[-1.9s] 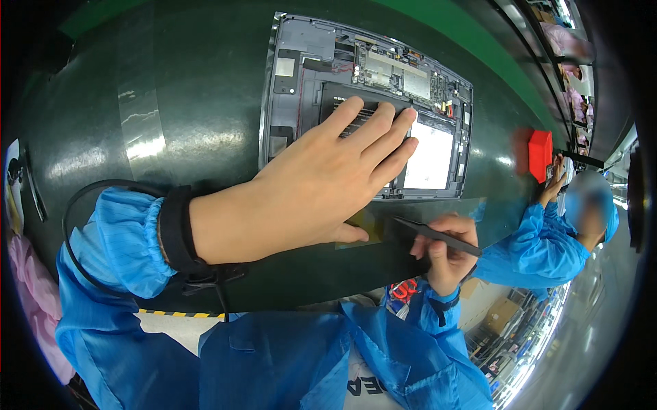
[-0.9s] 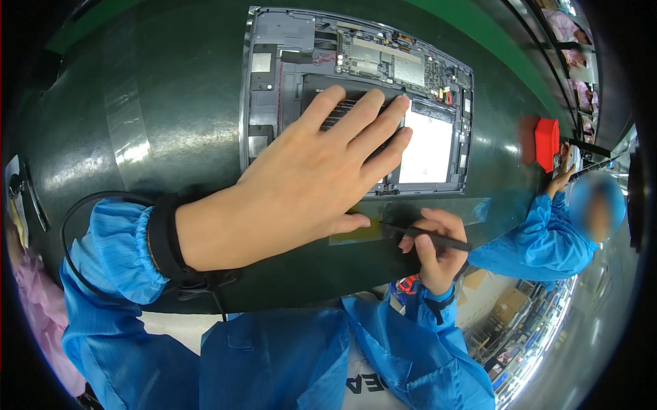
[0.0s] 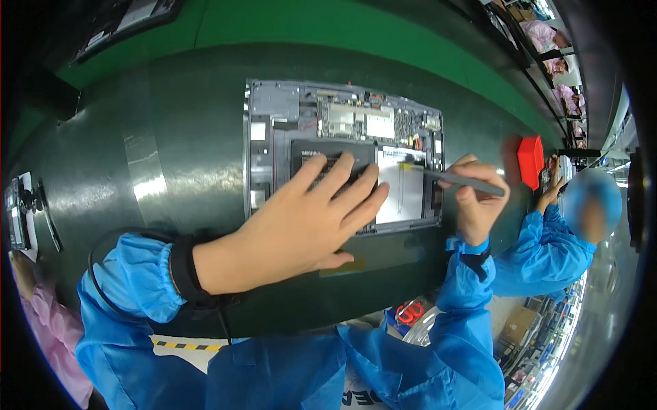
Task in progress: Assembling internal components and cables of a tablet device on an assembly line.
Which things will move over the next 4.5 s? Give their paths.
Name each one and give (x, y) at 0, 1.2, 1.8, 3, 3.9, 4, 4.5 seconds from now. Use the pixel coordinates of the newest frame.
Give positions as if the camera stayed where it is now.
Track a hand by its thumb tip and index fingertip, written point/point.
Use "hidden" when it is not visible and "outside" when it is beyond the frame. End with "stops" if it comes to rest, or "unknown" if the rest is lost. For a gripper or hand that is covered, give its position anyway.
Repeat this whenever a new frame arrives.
black tweezers: (457, 179) (427, 194) (453, 181) (399, 286) (445, 297) (460, 276) (409, 261)
small yellow tape piece: (406, 166) (376, 183) hidden hidden hidden hidden (376, 182)
small yellow tape piece: hidden hidden hidden (356, 258) (356, 258) (356, 258) (379, 265)
left hand: (341, 255)/(369, 186) (338, 241)/(356, 213) (333, 249)/(359, 206) (332, 261)/(363, 208) (337, 254)/(366, 204) (335, 256)/(367, 203) (339, 257)/(366, 234)
right hand: (454, 192)/(454, 172) (417, 206)/(419, 189) (453, 182)/(450, 174) (384, 285)/(392, 275) (425, 302)/(440, 285) (447, 287)/(453, 267) (396, 266)/(403, 255)

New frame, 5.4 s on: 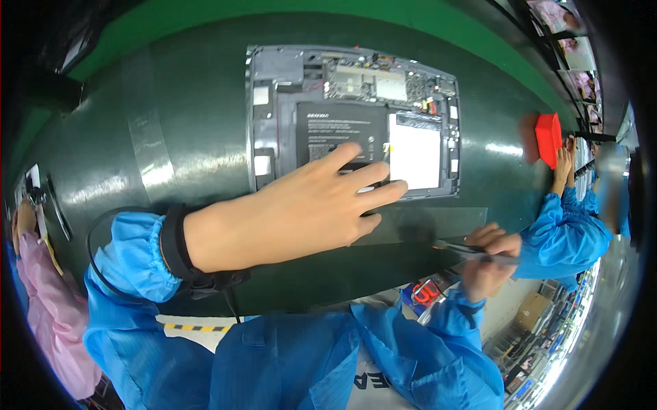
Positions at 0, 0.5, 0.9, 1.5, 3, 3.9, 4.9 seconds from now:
black tweezers: (477, 253) (453, 232) (447, 229) (462, 239) (422, 62) (462, 67) (436, 64)
small yellow tape piece: (439, 247) (414, 229) (409, 219) (412, 226) (411, 118) hidden hidden
left hand: (340, 239)/(364, 216) (351, 259)/(366, 247) (373, 261)/(409, 227) (373, 264)/(410, 229) (400, 166)/(426, 131) (407, 112)/(427, 98) (226, 110)/(225, 80)
right hand: (483, 264)/(489, 244) (452, 232)/(453, 225) (442, 230)/(445, 223) (459, 244)/(468, 232) (420, 65)/(422, 42) (455, 74)/(470, 61) (430, 81)/(439, 67)

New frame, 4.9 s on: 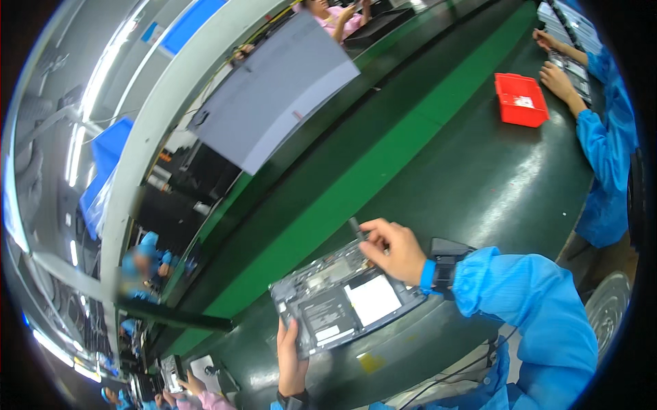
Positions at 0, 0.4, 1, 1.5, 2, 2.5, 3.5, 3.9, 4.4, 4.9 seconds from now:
open tablet chassis with battery: (347, 297) (310, 208) (272, 280) stops
black tweezers: (358, 234) (365, 235) (388, 208) (439, 130) (444, 129) stops
left hand: (292, 320)/(292, 305) (273, 230)/(276, 227) (400, 364)/(399, 328) (413, 323)/(412, 315) (447, 315)/(440, 303) (449, 306)/(446, 297) (448, 309)/(450, 299) (454, 296)/(452, 287) (452, 299)/(450, 292) (445, 303)/(441, 301)
right hand: (362, 247)/(363, 231) (363, 240)/(363, 223) (386, 211)/(385, 197) (438, 124)/(435, 123) (443, 120)/(441, 123) (440, 118)/(440, 118) stops

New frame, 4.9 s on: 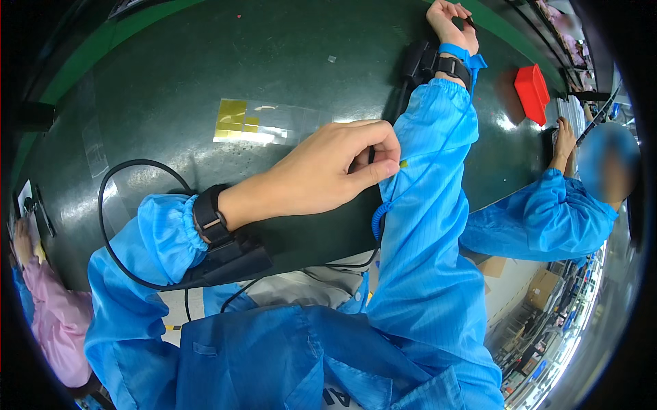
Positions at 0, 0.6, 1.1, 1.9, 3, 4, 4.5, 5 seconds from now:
crumpled yellow tape strip: (402, 164) (403, 168) (403, 168) (403, 168) hidden (415, 184) (414, 189) hidden
left hand: (396, 173)/(388, 166) (339, 229)/(338, 221) (324, 236)/(320, 226) (205, 26)/(202, 12) (399, 190)/(395, 170) (396, 198)/(402, 187) (396, 199)/(385, 188) (404, 200)/(430, 175)

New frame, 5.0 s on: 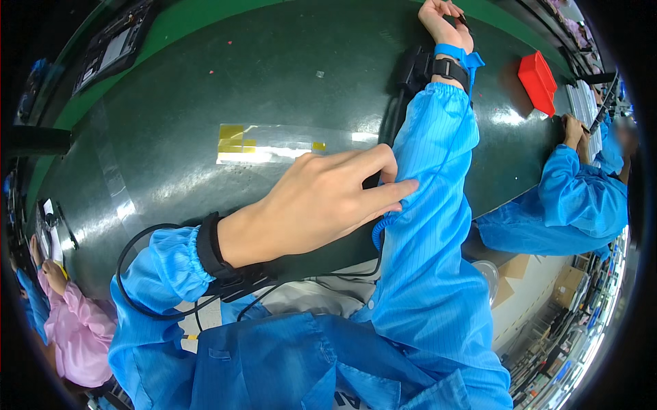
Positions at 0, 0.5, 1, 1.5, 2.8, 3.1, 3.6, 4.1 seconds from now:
left hand: (390, 211)/(414, 184) (383, 202)/(388, 192) (391, 188)/(389, 181) (402, 182)/(404, 172) (362, 188)/(390, 178) (358, 187)/(384, 178) (369, 196)/(379, 186) (355, 212)/(368, 201)
right hand: (455, 10)/(463, 17) (456, 10)/(462, 17) (456, 12)/(462, 18) (457, 12)/(463, 19) (454, 11)/(460, 15) (455, 12)/(460, 15) (452, 13)/(455, 15) (449, 11)/(450, 11)

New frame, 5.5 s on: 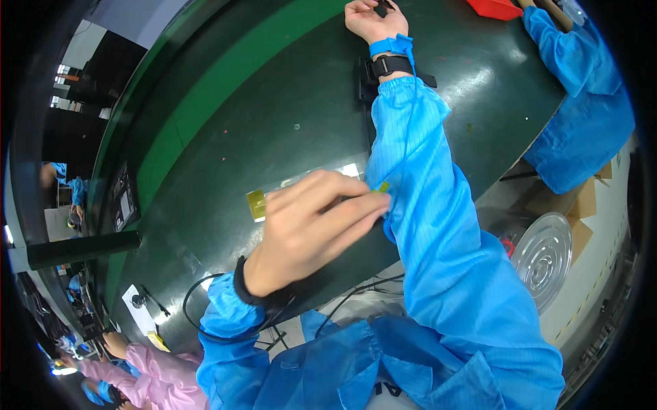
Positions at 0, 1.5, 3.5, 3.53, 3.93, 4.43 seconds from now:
black tweezers: (383, 7) outside (431, 12) (426, 12) (416, 10) (431, 28)
left hand: (369, 219)/(379, 208) (380, 204)/(384, 192) (282, 203)/(290, 167) (270, 175)/(286, 144) outside outside
right hand: outside outside outside outside/(422, 3) (410, 14)/(421, 9) (428, 23)/(437, 19)

